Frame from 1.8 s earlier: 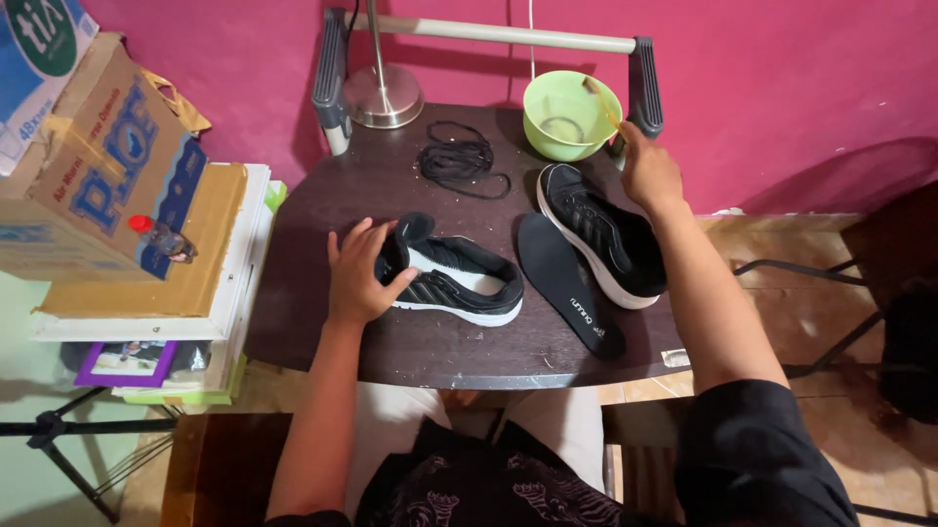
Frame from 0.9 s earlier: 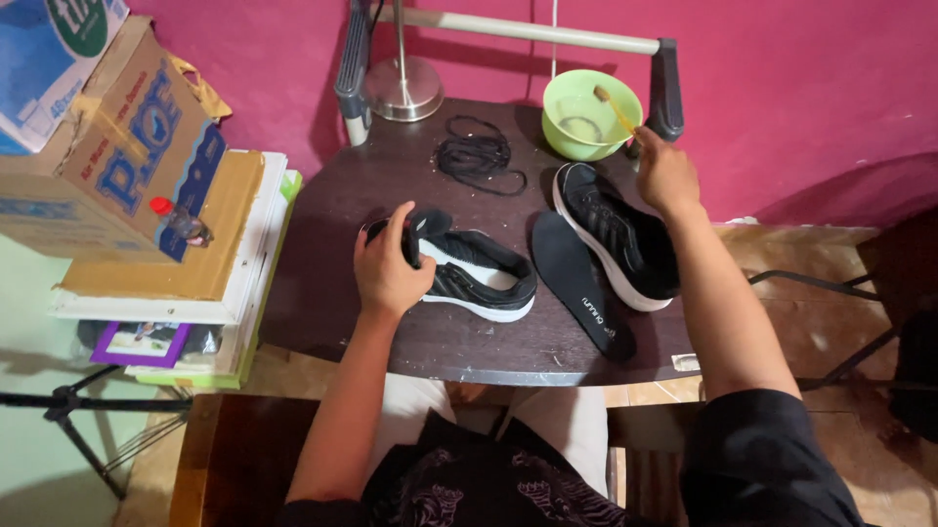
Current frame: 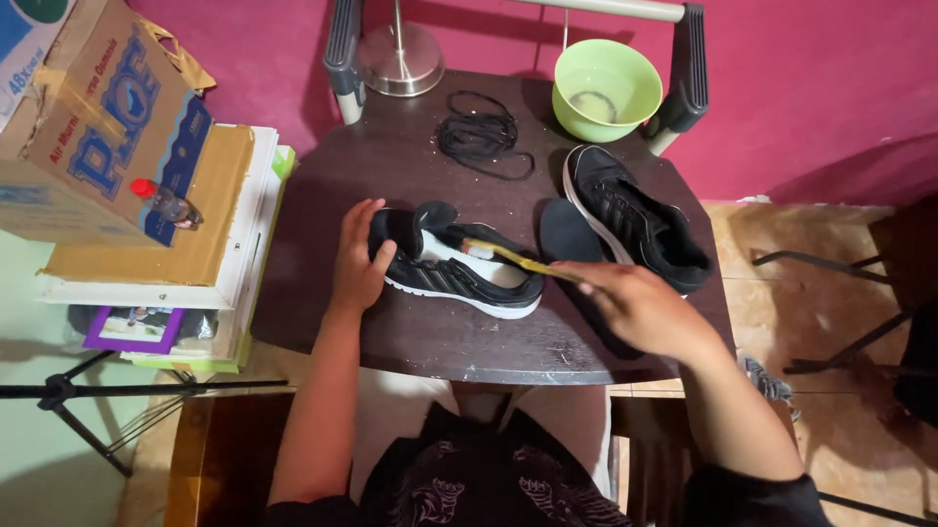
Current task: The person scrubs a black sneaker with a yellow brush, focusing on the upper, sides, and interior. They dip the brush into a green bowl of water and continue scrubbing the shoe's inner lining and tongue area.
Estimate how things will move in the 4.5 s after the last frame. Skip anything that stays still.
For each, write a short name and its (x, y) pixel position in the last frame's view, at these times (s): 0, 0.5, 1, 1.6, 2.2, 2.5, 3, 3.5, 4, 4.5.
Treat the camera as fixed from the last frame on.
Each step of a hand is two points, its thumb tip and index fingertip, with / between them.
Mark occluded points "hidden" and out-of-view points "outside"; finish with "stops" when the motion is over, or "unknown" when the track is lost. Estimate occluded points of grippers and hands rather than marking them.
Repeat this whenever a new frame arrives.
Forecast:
yellow toothbrush: (523, 262) (460, 238) (460, 245) (459, 249) (473, 247) (470, 250) (464, 256) (458, 263) (488, 280) (525, 283)
left hand: (395, 239)/(380, 202) (385, 232)/(379, 200) (386, 235)/(384, 207) (389, 232)/(388, 205) (389, 232)/(389, 206) (394, 236)/(390, 205) (417, 251)/(414, 210) (411, 250)/(416, 210) (412, 252)/(416, 212) (412, 244)/(417, 211)
right hand: (582, 290)/(548, 270) (510, 261)/(481, 248) (501, 265)/(469, 252) (510, 266)/(492, 270) (536, 275)/(508, 267) (480, 265)/(455, 254) (469, 268)/(458, 265) (469, 267)/(472, 265) (520, 292)/(504, 287) (556, 292)/(543, 294)

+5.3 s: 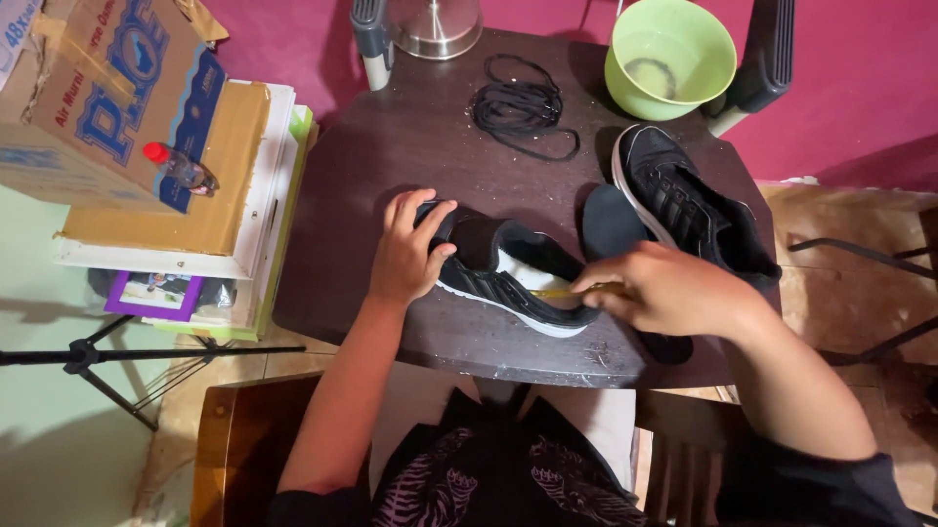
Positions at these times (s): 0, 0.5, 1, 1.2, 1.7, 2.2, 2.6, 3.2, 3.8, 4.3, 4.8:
yellow toothbrush: (572, 291) (602, 297) (597, 287) (619, 261) (586, 253) (534, 246) (540, 261) (553, 263) (521, 238) (628, 297) (584, 326)
left hand: (454, 254)/(452, 202) (454, 252)/(451, 204) (454, 252)/(451, 205) (450, 249)/(451, 205) (455, 250)/(449, 204) (455, 251)/(449, 204) (451, 250)/(449, 203) (453, 249)/(450, 202) (454, 246)/(448, 200) (453, 270)/(449, 211) (446, 300)/(443, 228)
right hand: (588, 303)/(580, 302) (600, 316)/(596, 303) (603, 272)/(614, 279) (636, 257)/(640, 259) (597, 267)/(605, 262) (550, 270)/(563, 267) (581, 284)/(581, 286) (596, 288)/(604, 290) (533, 250)/(545, 256) (647, 318)/(650, 312) (625, 357)/(622, 342)

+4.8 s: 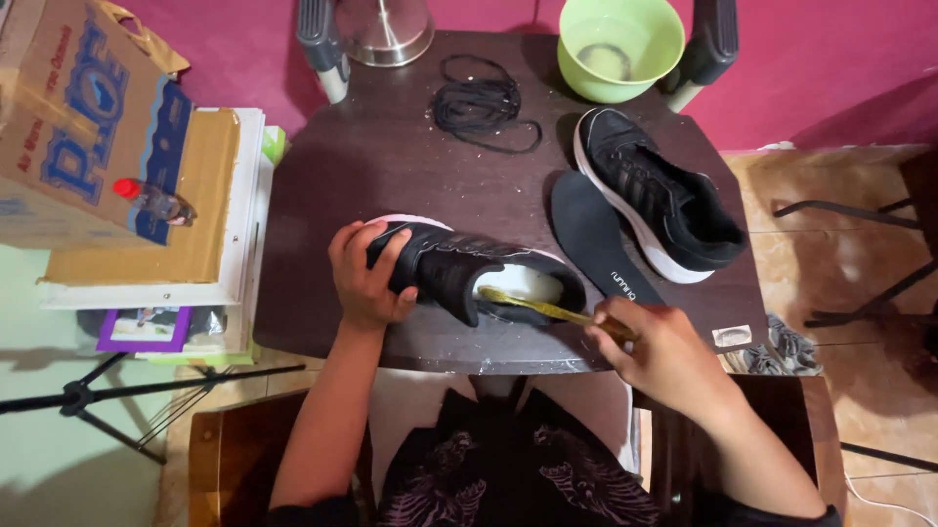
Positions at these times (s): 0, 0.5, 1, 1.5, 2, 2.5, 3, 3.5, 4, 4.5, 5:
yellow toothbrush: (554, 312) (537, 293) (508, 304) (507, 272) (487, 273) (488, 270) (490, 268) (491, 265) (480, 252) (498, 253) (517, 253)
left hand: (416, 301)/(407, 230) (415, 291)/(408, 228) (417, 283)/(410, 224) (421, 276)/(413, 225) (423, 266)/(413, 220) (425, 261)/(414, 213) (426, 261)/(414, 214) (426, 263)/(414, 213) (424, 262)/(415, 215) (425, 261)/(416, 217) (420, 267)/(413, 217)
right hand: (596, 338)/(591, 324) (568, 336)/(577, 331) (545, 325)/(537, 328) (529, 297)/(516, 287) (495, 287)/(492, 288) (495, 258)/(498, 261) (497, 282)/(494, 289) (512, 281)/(521, 282) (512, 278)/(511, 274) (511, 294)/(505, 298) (568, 273)/(557, 268)

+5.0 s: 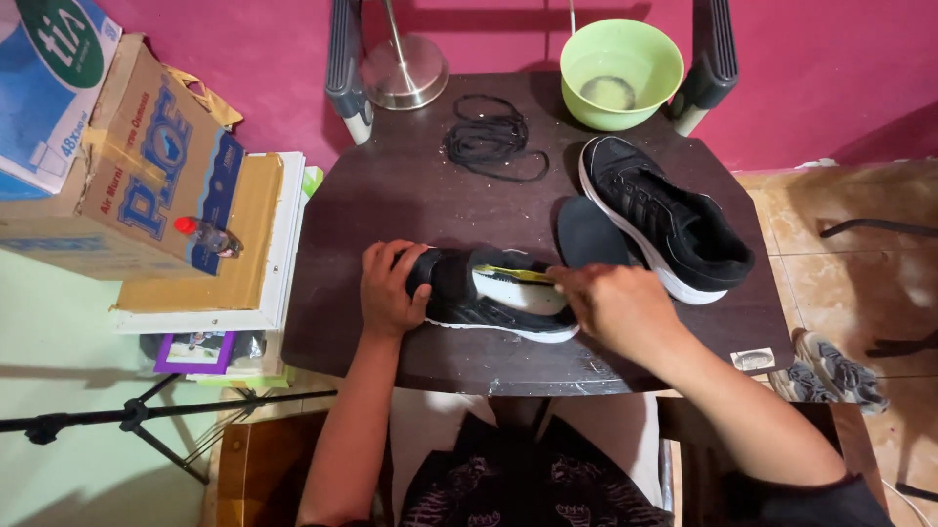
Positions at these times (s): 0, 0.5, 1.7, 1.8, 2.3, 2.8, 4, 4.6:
yellow toothbrush: (519, 275) (562, 315) (572, 336) (577, 309) (572, 322) (561, 306) (572, 299) (561, 298)
left hand: (429, 290)/(424, 244) (428, 301)/(422, 250) (420, 331)/(406, 264) (418, 331)/(405, 264) (417, 330)/(404, 264) (415, 321)/(405, 261) stops
right hand: (567, 294)/(558, 289) (591, 332)/(577, 329) (596, 393)/(607, 397) (595, 349)/(606, 348) (562, 327)/(568, 324) (591, 319)/(583, 313) (612, 322)/(608, 331) (592, 324)/(585, 320)

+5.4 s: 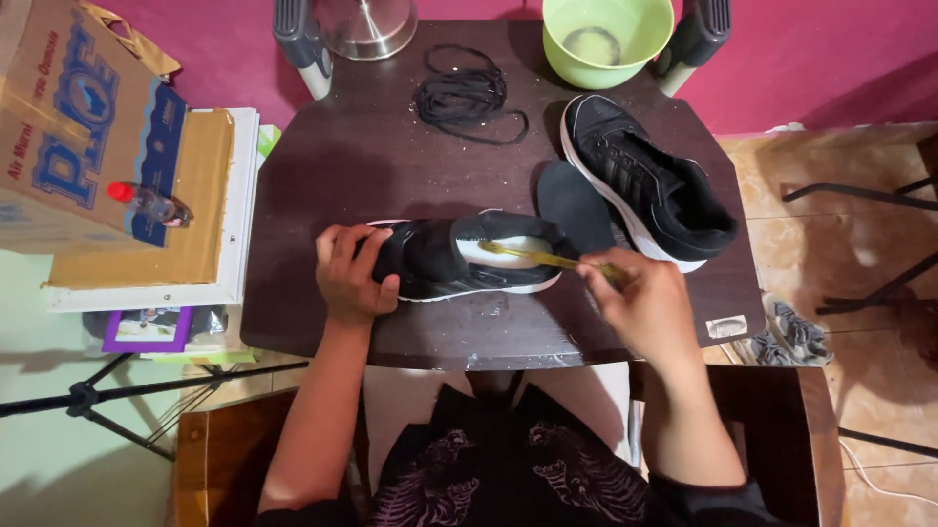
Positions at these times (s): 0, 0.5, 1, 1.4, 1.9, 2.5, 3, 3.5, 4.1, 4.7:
black sneaker with white sole: (457, 256) (462, 263) (469, 299) (487, 308) (488, 309) stops
yellow toothbrush: (550, 259) (548, 265) (594, 279) (543, 318) (523, 320) (480, 350) (486, 324) (488, 309) (489, 281) (483, 309)
left hand: (397, 285)/(388, 234) (403, 285)/(389, 243) (431, 357)/(407, 320) (474, 395)/(436, 336) (511, 427)/(484, 409) (495, 422)/(489, 435) (497, 425)/(490, 439) (498, 424)/(491, 433) (500, 422)/(494, 430) (505, 428)/(491, 430)
right hand: (586, 276)/(577, 269) (581, 289)/(578, 281) (634, 310)/(643, 299) (545, 348)/(552, 338) (521, 342)/(536, 333) (485, 405)/(515, 424) (501, 389)/(498, 387) (514, 378)/(510, 382) (504, 351)/(497, 347) (523, 393)/(504, 388)

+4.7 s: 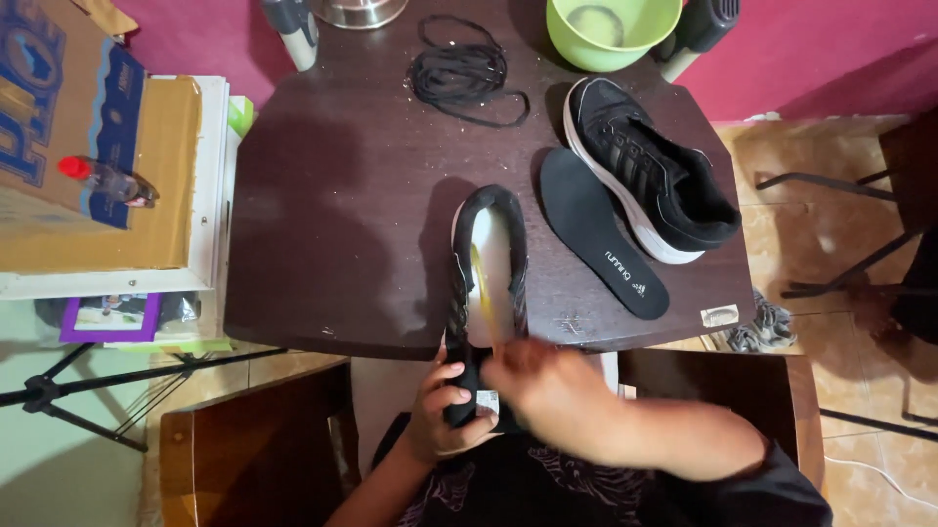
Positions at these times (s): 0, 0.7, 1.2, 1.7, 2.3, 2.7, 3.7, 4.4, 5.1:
yellow toothbrush: (485, 300) (493, 354) (491, 370) (491, 296) (494, 261) (495, 292) (504, 356) (512, 302) (499, 313)
left hand: (505, 418)/(493, 422) (507, 420)/(492, 417) (502, 415)/(490, 417) (515, 422)/(496, 414) (513, 414)/(498, 410) (506, 402)/(496, 405) stops
right hand: (526, 385)/(509, 381) (544, 427)/(523, 431) (525, 441)/(526, 447) (517, 374)/(502, 368) (539, 327)/(513, 318) (545, 352)/(499, 316) (546, 424)/(545, 431) (534, 364)/(526, 364) (528, 371)/(516, 369)

